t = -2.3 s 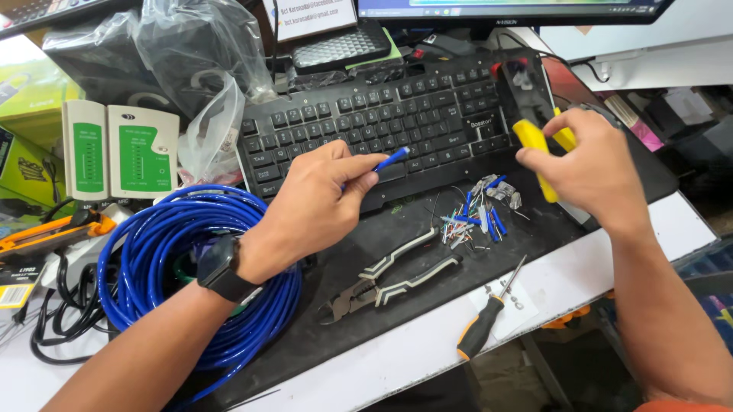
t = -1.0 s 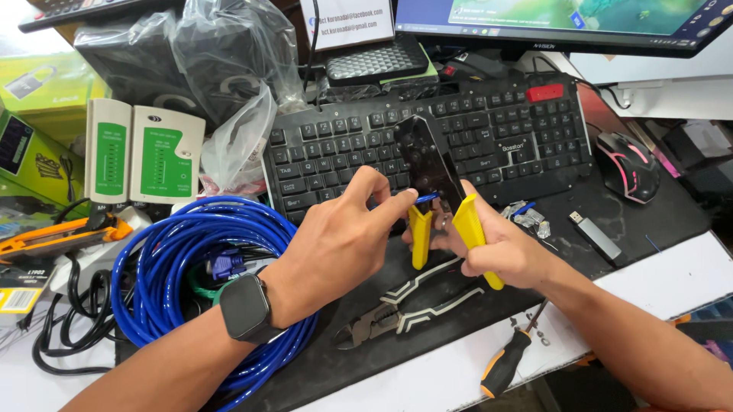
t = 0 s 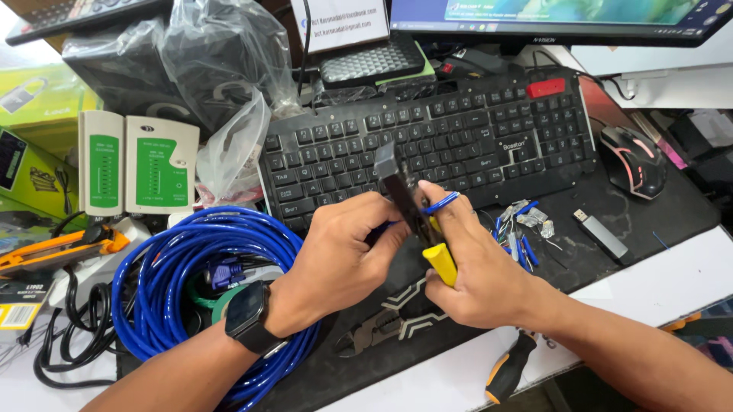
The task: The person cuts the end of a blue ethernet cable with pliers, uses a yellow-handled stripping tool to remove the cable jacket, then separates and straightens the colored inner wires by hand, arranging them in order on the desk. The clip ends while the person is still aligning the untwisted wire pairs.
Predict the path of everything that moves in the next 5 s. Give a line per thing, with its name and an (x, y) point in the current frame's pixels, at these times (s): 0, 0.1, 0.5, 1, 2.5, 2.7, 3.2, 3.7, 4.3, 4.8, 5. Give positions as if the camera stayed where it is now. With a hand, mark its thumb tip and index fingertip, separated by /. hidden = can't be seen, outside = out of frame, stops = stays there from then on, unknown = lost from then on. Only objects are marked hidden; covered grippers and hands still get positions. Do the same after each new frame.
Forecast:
yellow-handled crimping and stripping tool: (419, 220) (421, 221) (422, 221) (418, 217) (432, 253) (431, 247) (419, 217) (422, 217) (425, 220) (422, 282) (404, 303)
blue ethernet cable: (435, 206) (434, 206) (439, 208) (435, 204) (451, 249) (449, 242) (442, 215) (437, 207) (441, 214) (389, 156) (392, 159)
left hand: (405, 228)/(407, 217) (403, 228)/(408, 217) (408, 226)/(414, 211) (404, 222)/(413, 210) (409, 265)/(421, 272) (403, 271)/(412, 266) (405, 242)/(415, 230) (384, 247)/(394, 203) (412, 234)/(411, 217) (375, 173)/(386, 190) (382, 179)/(394, 179)
right hand: (435, 274)/(429, 183) (438, 273)/(426, 183) (443, 277)/(427, 188) (437, 266)/(426, 175) (454, 248)/(442, 207) (451, 250)/(442, 200) (430, 257)/(433, 198) (421, 279)/(421, 245) (425, 292)/(423, 203) (451, 318)/(418, 242) (456, 327)/(407, 262)

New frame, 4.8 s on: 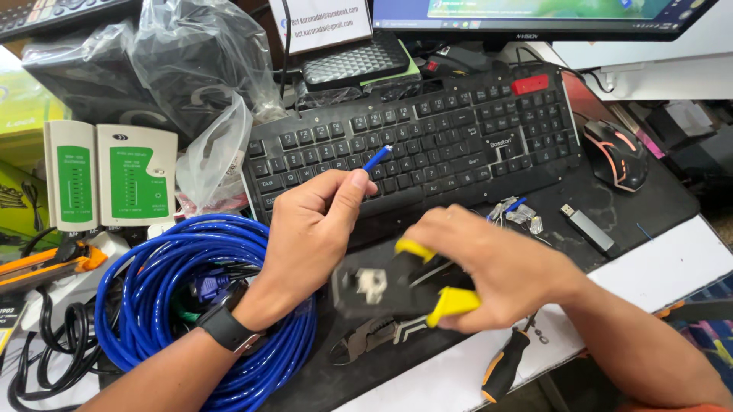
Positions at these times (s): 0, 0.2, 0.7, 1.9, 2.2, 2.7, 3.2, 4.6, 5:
yellow-handled crimping and stripping tool: (415, 286) (398, 308) (394, 310) (394, 310) (394, 310) (393, 308) (430, 233) (412, 211) (413, 228)
blue ethernet cable: (374, 160) (377, 163) (421, 214) (429, 233) (419, 218) (398, 180) (359, 148) (430, 193) (432, 217)
left hand: (361, 179)/(372, 195) (369, 184)/(381, 183) (401, 230)/(404, 221) (415, 244)/(416, 249) (406, 228)/(408, 226) (387, 201)/(380, 204) (349, 172)/(358, 181) (394, 220)/(392, 212) (387, 230)/(397, 212)
right hand: (445, 319)/(408, 245) (450, 327)/(398, 265) (443, 225)/(447, 223) (442, 219)/(442, 223) (435, 208)/(425, 214) (452, 342)/(395, 261) (468, 276)/(433, 213) (436, 284)/(421, 187) (431, 276)/(429, 194)

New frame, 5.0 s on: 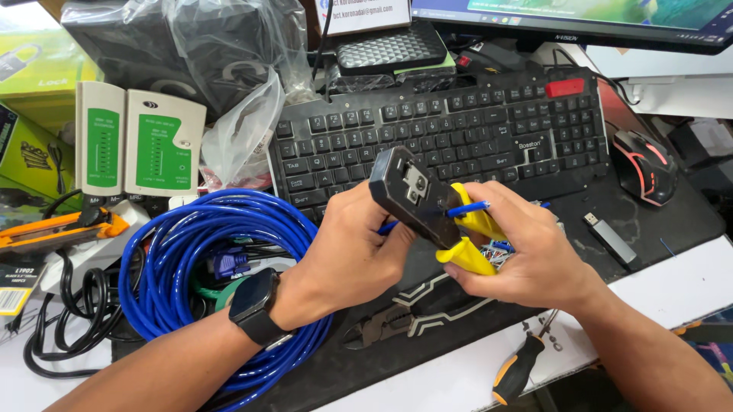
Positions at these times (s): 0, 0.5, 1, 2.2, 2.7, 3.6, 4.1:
yellow-handled crimping and stripping tool: (440, 220) (441, 229) (449, 259) (410, 326) stops
blue ethernet cable: (462, 209) (463, 222) (472, 254) (446, 187) (464, 245) (449, 229) (443, 275)
left hand: (413, 220)/(427, 203) (420, 237)/(426, 217) (417, 272)/(429, 253) (424, 206)/(428, 199) (422, 260)/(454, 244) (426, 249)/(434, 233) (468, 313)/(453, 283)
right hand: (450, 270)/(457, 188) (453, 274)/(464, 198) (478, 285)/(467, 211) (467, 355)/(408, 283) (484, 225)/(477, 231) (445, 241)/(447, 221) (458, 289)/(448, 285)

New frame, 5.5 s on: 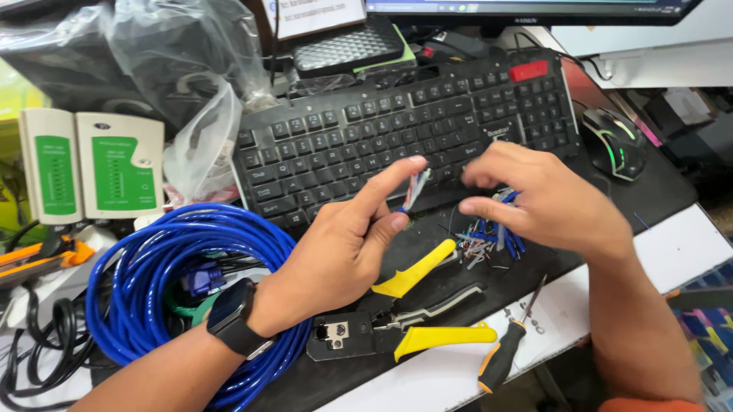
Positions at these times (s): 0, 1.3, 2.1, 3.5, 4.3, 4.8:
yellow-handled crimping and stripping tool: (384, 326) (384, 326) (384, 326) (384, 326) (386, 323) (407, 312)
blue ethernet cable: (404, 208) (409, 216) (419, 226) (414, 221) (367, 162) (365, 193)
left hand: (401, 224)/(415, 158) (399, 215)/(407, 189) (403, 233)/(442, 191) (406, 219)/(387, 214) (369, 175)/(372, 162) (386, 195)/(371, 200)
right hand: (467, 213)/(471, 187) (430, 230)/(429, 215) (437, 227)/(432, 187) (439, 223)/(435, 238) (465, 361)/(399, 264) (491, 331)/(428, 243)

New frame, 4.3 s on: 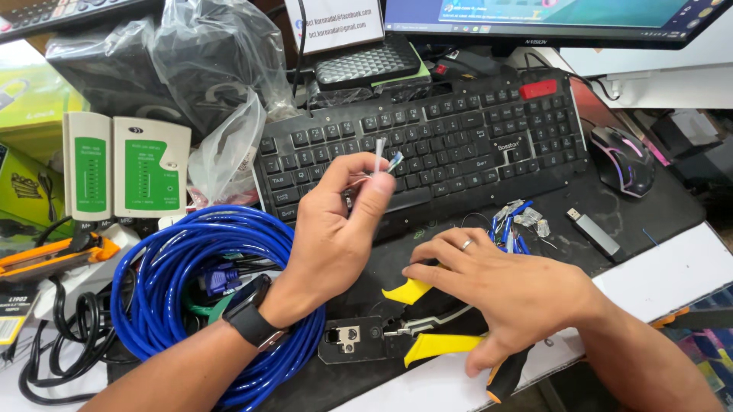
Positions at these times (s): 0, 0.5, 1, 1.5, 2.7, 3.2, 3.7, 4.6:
yellow-handled crimping and stripping tool: (396, 330) (417, 319) (431, 272) (416, 271) (406, 217) (408, 216) (494, 176) (417, 223)
blue ethernet cable: (383, 172) (379, 201) hidden hidden (413, 220) (416, 219) (391, 199) hidden
left hand: (384, 184)/(387, 172) (400, 204)/(385, 209) (420, 282)/(404, 249) (416, 249)/(404, 242) (402, 243)/(416, 216) (398, 239)/(414, 220) (377, 201)/(374, 227) (390, 222)/(405, 234)
right hand: (473, 372)/(410, 272) (500, 341)/(439, 252) (472, 289)/(463, 200) (462, 282)/(451, 208) (440, 271)/(454, 185) (444, 269)/(457, 194) (518, 271)/(455, 174) (436, 295)/(458, 195)

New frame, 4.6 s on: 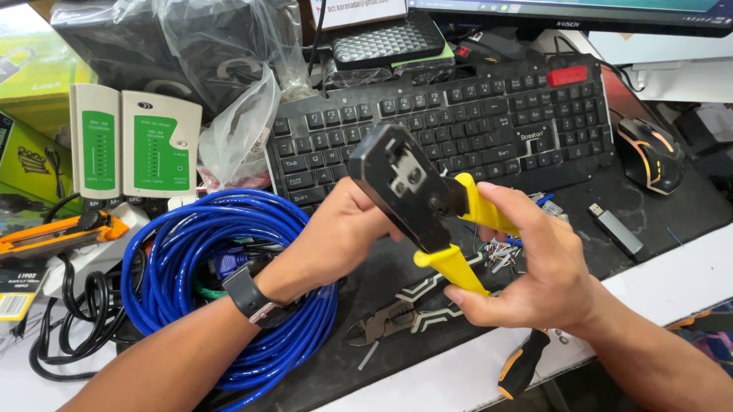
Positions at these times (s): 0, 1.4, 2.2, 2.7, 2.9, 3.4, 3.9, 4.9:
yellow-handled crimping and stripping tool: (438, 213) (428, 203) (429, 210) (501, 196) (448, 257) (406, 264) stops
blue ethernet cable: hidden (430, 209) (429, 174) (407, 176) (376, 146) (394, 150) (391, 149) (429, 187)
left hand: (408, 211)/(423, 224) (412, 226)/(436, 217) (415, 229)/(434, 215) (393, 179)/(393, 212) (369, 149)/(358, 168) (389, 154)/(394, 145) (390, 159)/(391, 123) (419, 188)/(436, 172)
right hand: (453, 288)/(484, 185) (447, 272)/(480, 186) (449, 266)/(474, 198) (520, 300)/(460, 198) (498, 314)/(446, 220) (430, 321)/(404, 300) (394, 364)/(369, 358) (448, 192)/(446, 153)

